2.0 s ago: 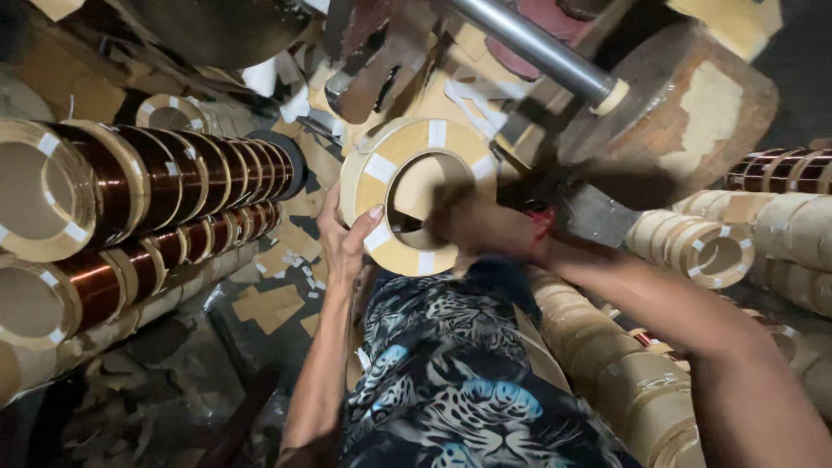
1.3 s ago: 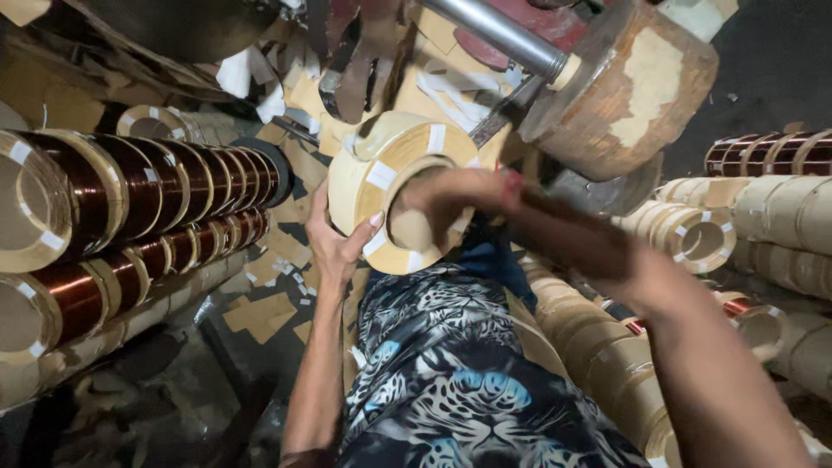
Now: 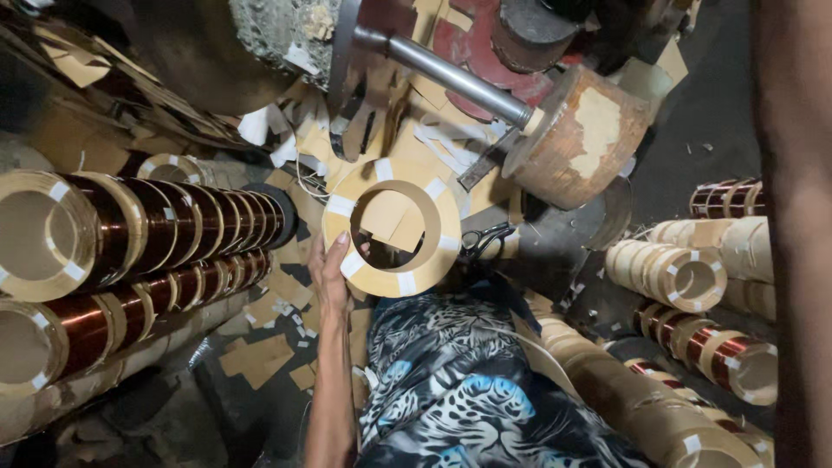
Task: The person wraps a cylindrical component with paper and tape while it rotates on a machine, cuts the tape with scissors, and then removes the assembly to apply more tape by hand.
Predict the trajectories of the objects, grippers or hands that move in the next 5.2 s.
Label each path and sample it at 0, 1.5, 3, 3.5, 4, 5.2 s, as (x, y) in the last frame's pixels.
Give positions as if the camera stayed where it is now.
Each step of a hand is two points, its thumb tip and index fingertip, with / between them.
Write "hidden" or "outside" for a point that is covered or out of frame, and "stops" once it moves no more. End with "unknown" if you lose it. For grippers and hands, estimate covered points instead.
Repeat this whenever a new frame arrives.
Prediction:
paper-wrapped coil with white tape tabs: (391, 227) (358, 227) (360, 219) (372, 209) (369, 212) (388, 205)
curled brown cardboard strip: (591, 208) (625, 72) (444, 103) stops
left hand: (343, 234)/(345, 224) (311, 209)/(336, 202) (306, 195)/(333, 197) (315, 181)/(336, 181) (310, 185)/(334, 185) (321, 175)/(332, 177)
right hand: (452, 225)/(464, 178) (633, 111)/(653, 85) (484, 173)/(486, 169) (527, 183)/(526, 177) (563, 169)/(563, 157) (528, 317)/(541, 312)

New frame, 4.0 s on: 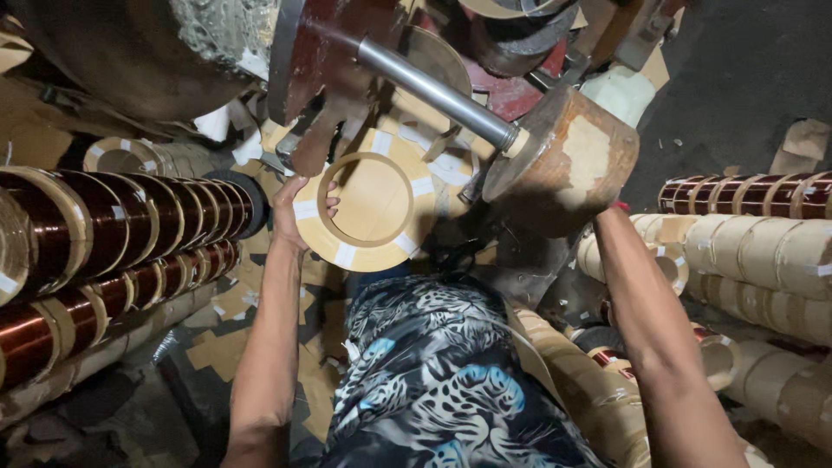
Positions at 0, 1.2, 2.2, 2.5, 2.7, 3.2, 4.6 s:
paper-wrapped coil with white tape tabs: (365, 202) (385, 194) (395, 190) (390, 181) (391, 179) (393, 171) (405, 178)
steel ruler: hidden (513, 276) (419, 213) (408, 203) (404, 201) (402, 189) (418, 197)
left hand: (302, 175)/(327, 174) (314, 165)/(325, 166) (333, 161)/(336, 157) (331, 158)/(332, 155) (331, 159)/(333, 152) (333, 153)/(333, 148) (355, 162)/(344, 145)
right hand: (563, 151)/(562, 138) (530, 303)/(544, 298) (454, 248)/(458, 242) (444, 246)/(452, 233) (439, 245)/(451, 226) (443, 232)/(454, 218) (454, 237)/(464, 229)

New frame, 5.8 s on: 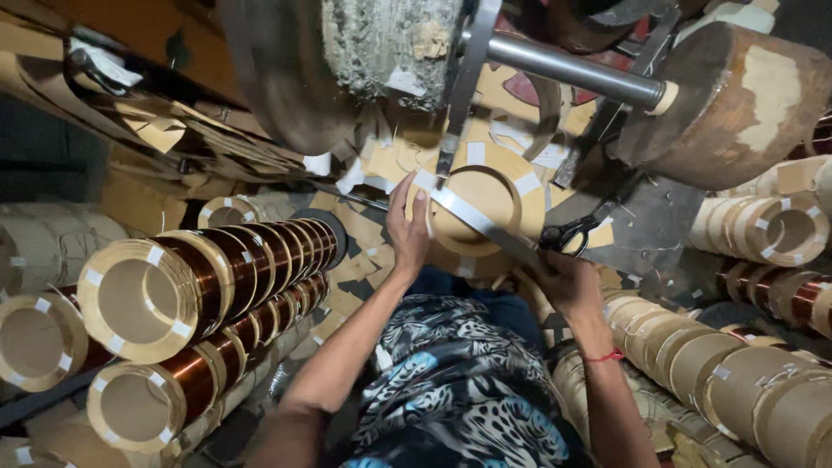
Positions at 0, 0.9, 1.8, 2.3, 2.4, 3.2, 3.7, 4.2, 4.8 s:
paper-wrapped coil with white tape tabs: (478, 208) (476, 210) (461, 209) (463, 207) (463, 206) (467, 207) stops
steel ruler: (487, 229) (469, 214) (473, 227) (479, 226) (482, 226) (489, 228) (490, 228) (499, 232) (503, 231)
right hand: (525, 267)/(536, 259) (509, 257)/(516, 235) (529, 240)/(521, 253) (524, 240)/(515, 262) (524, 239)/(515, 262) (530, 240)/(516, 261) (532, 239)/(519, 259) (560, 242)/(537, 252) (564, 242)/(537, 251)

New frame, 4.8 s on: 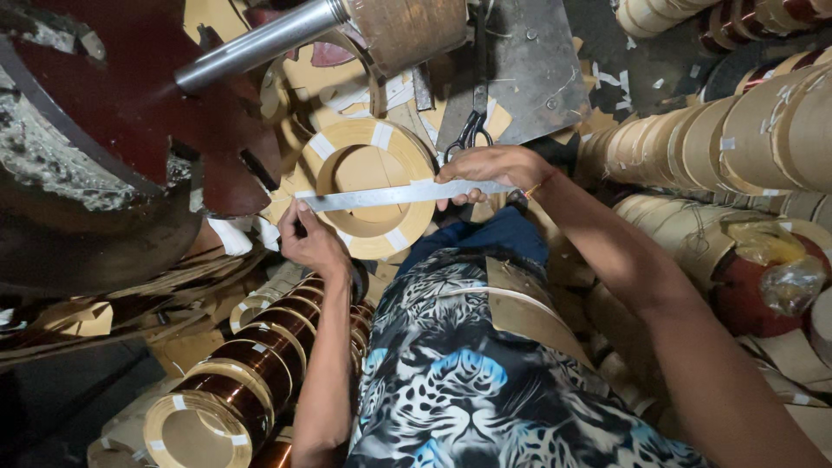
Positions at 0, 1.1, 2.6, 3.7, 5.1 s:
paper-wrapped coil with white tape tabs: (365, 189) (370, 184) (371, 189) (378, 193) (422, 190)
steel ruler: (399, 195) (394, 191) (399, 194) (413, 192) (460, 117)
left hand: (300, 206)/(297, 200) (302, 206)/(297, 193) (309, 208)/(304, 199) (316, 206)/(300, 193) (370, 229)/(384, 246)
right hand: (453, 175)/(438, 195) (448, 178)/(451, 203) (458, 181)/(459, 194) (488, 175)/(486, 199) (479, 177)/(487, 179)

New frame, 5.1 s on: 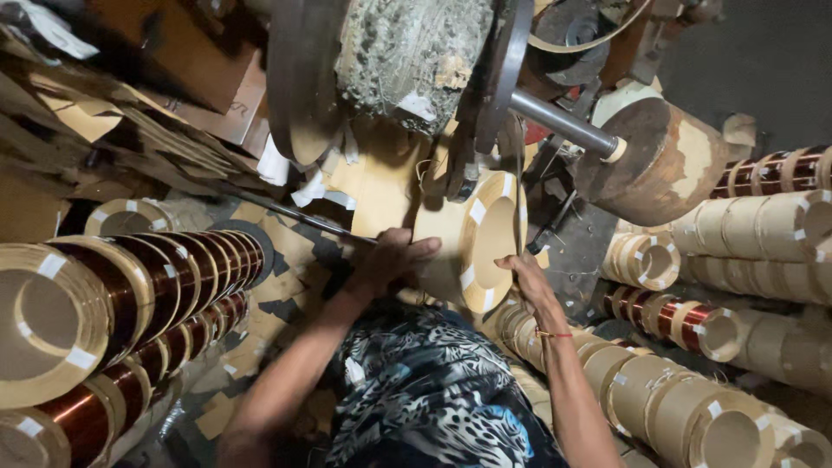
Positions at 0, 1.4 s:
paper-wrapped coil with white tape tabs: (471, 243) (466, 227)
steel ruler: (519, 214) (551, 286)
left hand: (435, 244)/(426, 263) (484, 295)/(493, 262)
right hand: (504, 262)/(505, 267) (530, 337)/(527, 336)

